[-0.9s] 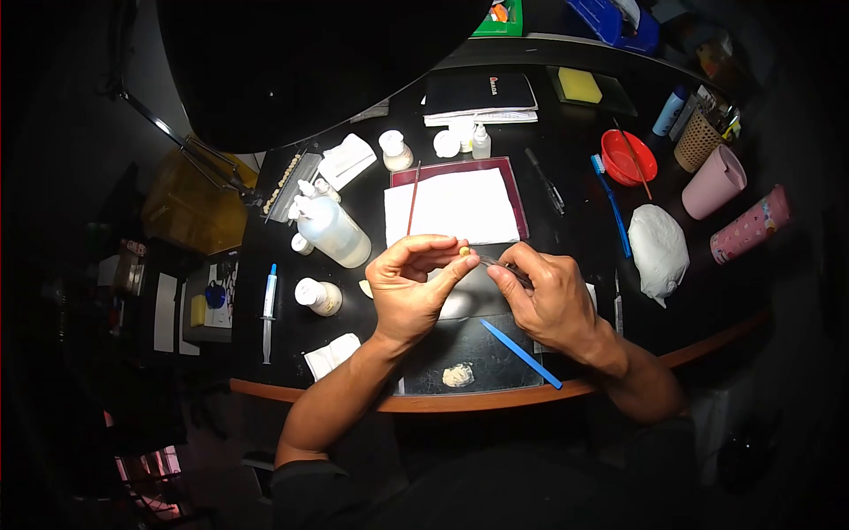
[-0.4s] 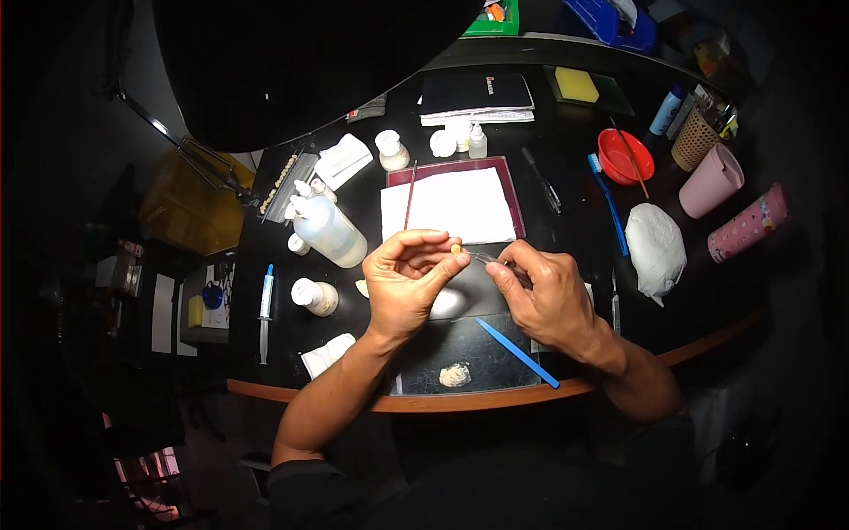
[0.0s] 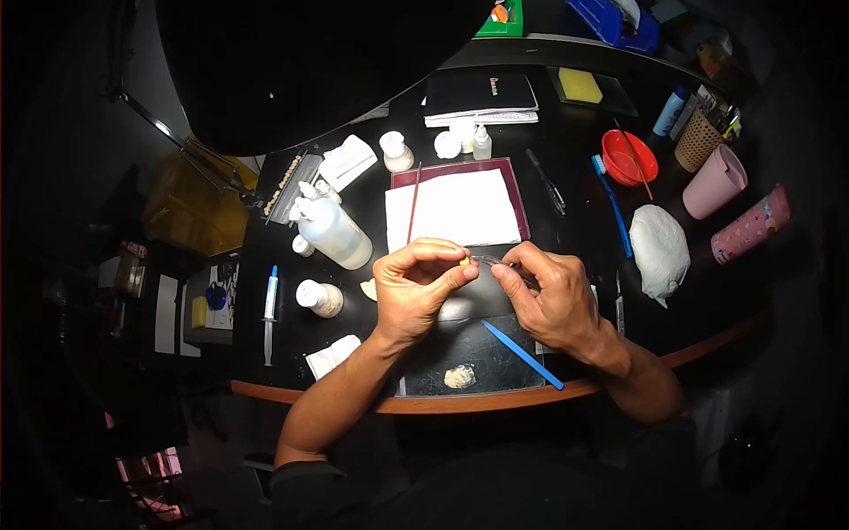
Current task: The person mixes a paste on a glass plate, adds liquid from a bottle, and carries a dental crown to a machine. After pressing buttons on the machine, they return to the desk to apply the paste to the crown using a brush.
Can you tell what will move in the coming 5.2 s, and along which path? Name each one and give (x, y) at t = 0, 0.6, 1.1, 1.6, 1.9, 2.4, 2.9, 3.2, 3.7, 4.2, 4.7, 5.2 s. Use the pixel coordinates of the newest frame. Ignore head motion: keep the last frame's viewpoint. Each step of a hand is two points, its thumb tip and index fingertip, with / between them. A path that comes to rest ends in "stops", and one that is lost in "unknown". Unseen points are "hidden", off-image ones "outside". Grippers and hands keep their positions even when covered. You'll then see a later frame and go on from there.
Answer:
small yellowish dental crown: (464, 262) (467, 265) (462, 259) (459, 253) (458, 253) (465, 263) (466, 263) (466, 262) (469, 252) (385, 208) (400, 222) (448, 242)
metal locking tweezers: (492, 262) (493, 266) (493, 268) (493, 268) (495, 259) (493, 264) (493, 268) (493, 267) (489, 269) (405, 225) (390, 228) (433, 245)
left hand: (471, 275)/(459, 253) (473, 280)/(458, 263) (469, 271)/(454, 258) (464, 262)/(451, 251) (467, 267)/(452, 252) (472, 276)/(457, 260) (472, 277)/(461, 260) (470, 274)/(459, 259) (478, 273)/(477, 262) (398, 230)/(425, 238) (381, 234)/(388, 236) (427, 248)/(424, 251)
right hand: (495, 269)/(507, 270) (493, 274)/(506, 276) (494, 275)/(507, 274) (495, 274)/(508, 273) (498, 268)/(510, 270) (496, 271)/(507, 274) (504, 276)/(503, 271) (504, 274)/(498, 248) (502, 275)/(489, 241) (555, 219)/(542, 194) (544, 225)/(545, 224) (581, 286)/(588, 282)

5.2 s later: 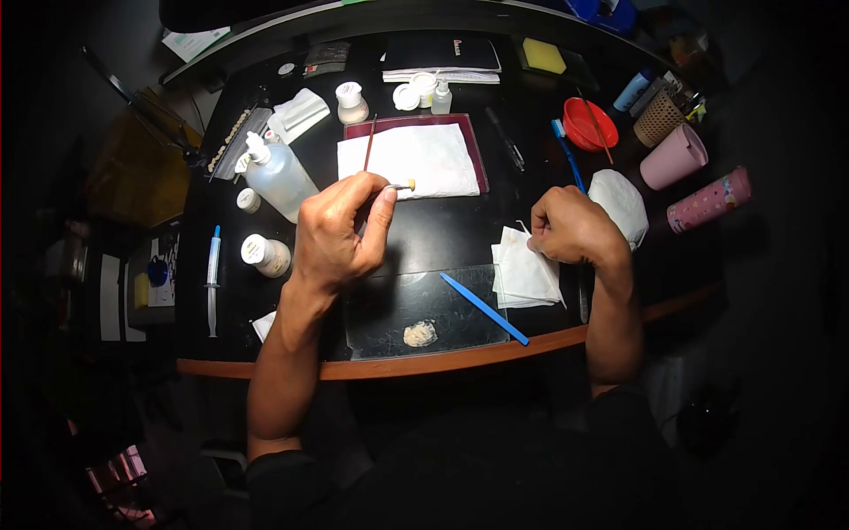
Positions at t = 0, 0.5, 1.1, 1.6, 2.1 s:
small yellowish dental crown: (411, 184) (432, 199) (411, 176) (419, 177) (437, 190)
metal locking tweezers: (395, 187) (414, 201) (395, 181) (401, 181) (422, 193)
white double-ended spatula: (525, 231) (524, 196) (520, 235) (571, 273) (512, 354)
left hand: (389, 190)/(384, 194) (407, 206)/(404, 206) (385, 188)/(382, 185) (380, 191)/(378, 183) (399, 206)/(393, 191)
right hand: (542, 241)/(549, 238) (535, 202)/(540, 199) (508, 224)/(483, 198) (534, 249)/(526, 239) (485, 322)/(483, 309)

